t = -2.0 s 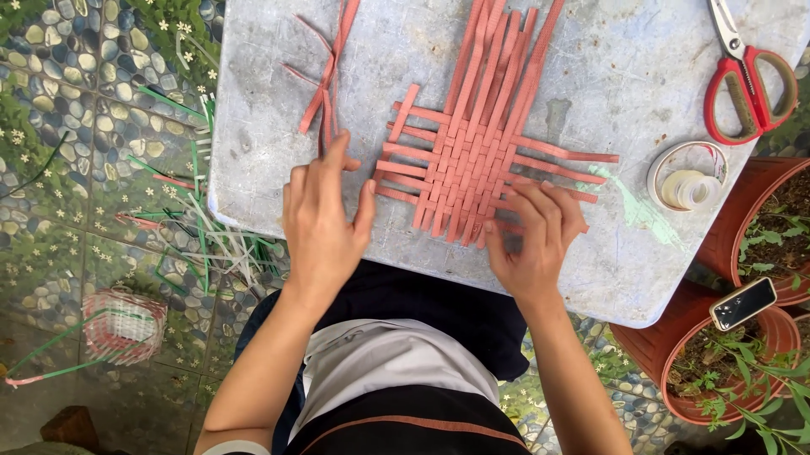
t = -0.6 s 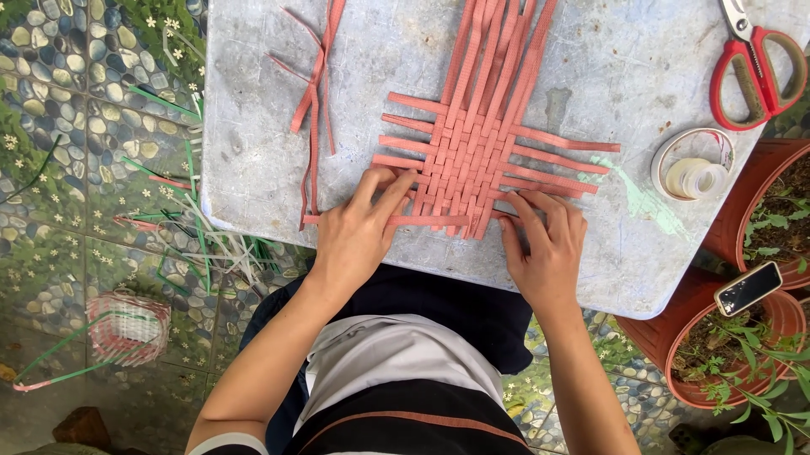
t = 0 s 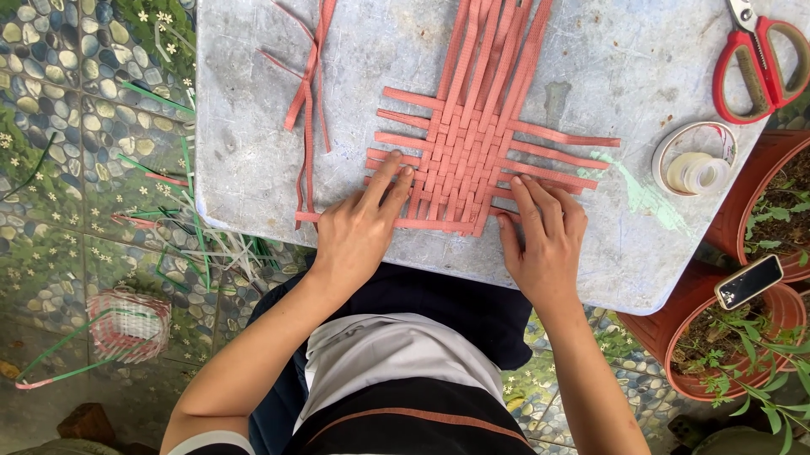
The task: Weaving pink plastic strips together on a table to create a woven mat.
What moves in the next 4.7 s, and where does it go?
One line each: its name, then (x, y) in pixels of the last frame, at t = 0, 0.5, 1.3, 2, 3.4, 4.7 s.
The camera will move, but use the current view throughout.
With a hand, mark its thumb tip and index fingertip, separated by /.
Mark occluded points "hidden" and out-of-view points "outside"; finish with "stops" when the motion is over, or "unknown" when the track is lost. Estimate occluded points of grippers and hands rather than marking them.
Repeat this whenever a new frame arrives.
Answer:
pink plastic strip: (387, 221) (386, 217) (383, 217) (384, 212) (407, 202) (547, 257)
left hand: (397, 194)/(405, 173) (385, 192)/(404, 172) (397, 193)/(405, 178) (404, 189)/(406, 176) (409, 191)/(454, 148) (535, 280)/(559, 300)
right hand: (501, 211)/(511, 180) (502, 209)/(509, 180) (502, 209)/(506, 195) (498, 208)/(508, 188) (492, 209)/(499, 172) (512, 305)/(502, 260)

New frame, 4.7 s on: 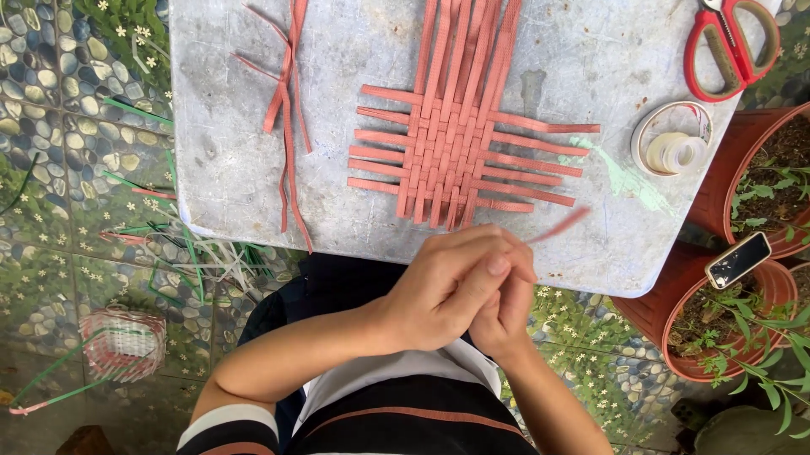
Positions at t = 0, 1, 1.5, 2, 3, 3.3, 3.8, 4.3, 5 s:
pink plastic strip: (529, 241) (566, 204) (601, 100) (580, 87) (594, 63) (597, 65) (587, 74) (586, 79) (579, 95)
left hand: (515, 261)/(541, 282) (502, 174)/(493, 137) (494, 161)/(490, 94) stops
right hand: (499, 292)/(488, 249) (537, 209)/(528, 206) (575, 84)/(569, 92) (542, 80)/(534, 76) (562, 51)/(553, 54) (562, 55)/(550, 58) (511, 52)/(514, 59) (524, 55)/(543, 72) (539, 78)/(534, 84)

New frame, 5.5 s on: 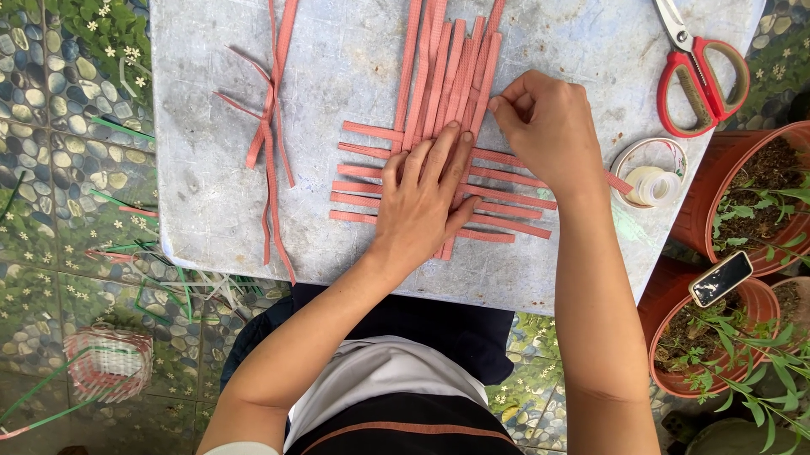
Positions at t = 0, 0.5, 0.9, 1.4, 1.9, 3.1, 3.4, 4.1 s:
pink plastic strip: (557, 147) (549, 119) (535, 132) (528, 133) (535, 140) (536, 128) (530, 125) (525, 117)
left hand: (477, 194)/(467, 136) (481, 195)/(465, 136) (480, 195)/(464, 136) (480, 191)/(466, 134) (454, 120)/(448, 56) (458, 135)/(454, 91) (455, 135)/(453, 89) (430, 100)/(434, 49)
right hand: (497, 102)/(504, 115) (501, 103)/(492, 112) (489, 104)/(483, 110) (500, 119)/(494, 122) (499, 127)/(497, 117) (509, 117)/(506, 122) (497, 115)/(492, 113) (504, 117)/(492, 111)

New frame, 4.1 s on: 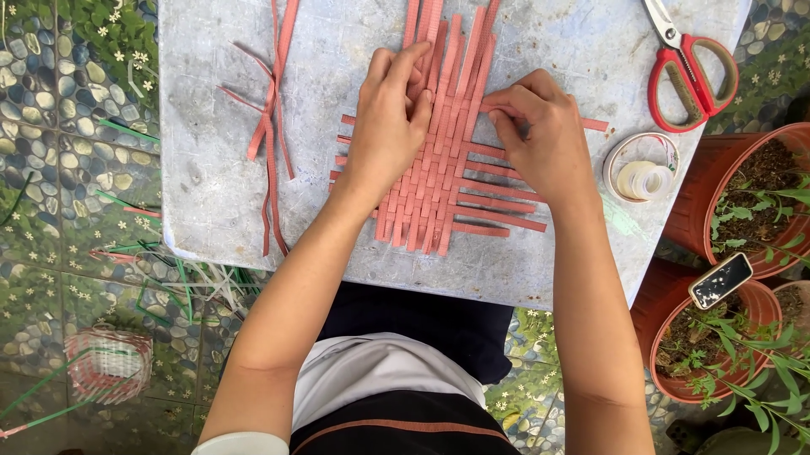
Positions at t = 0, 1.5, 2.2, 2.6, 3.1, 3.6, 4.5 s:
pink plastic strip: (516, 111) (517, 113) (503, 107) (494, 109) (485, 109) (482, 112) (454, 121)
left hand: (425, 95)/(428, 45) (429, 113)/(431, 78) (402, 90)/(387, 32) (406, 114)/(402, 87) (410, 121)/(407, 75) (406, 120)/(378, 28) (439, 167)/(410, 100)
right hand: (497, 111)/(485, 105) (505, 125)/(502, 102) (512, 113)/(493, 103) (509, 112)/(493, 102) (500, 110)/(482, 103) (520, 120)/(488, 111) (447, 161)/(482, 117)

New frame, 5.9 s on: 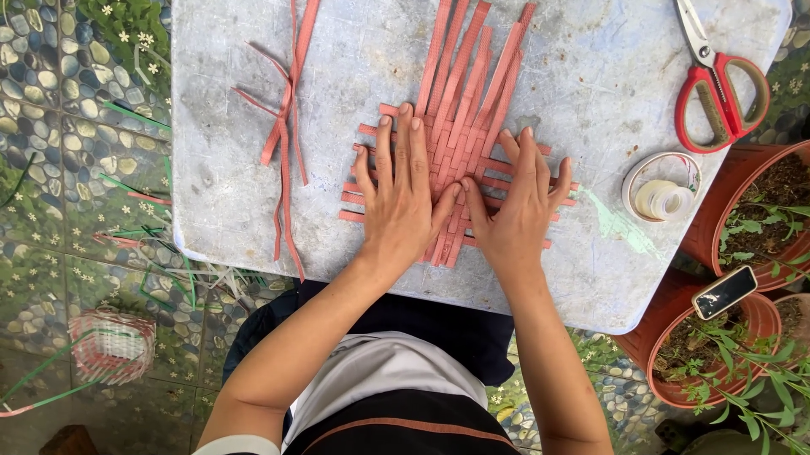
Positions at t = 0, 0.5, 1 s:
right hand: (465, 175)/(528, 133) (463, 176)/(510, 134) (472, 179)/(483, 145)

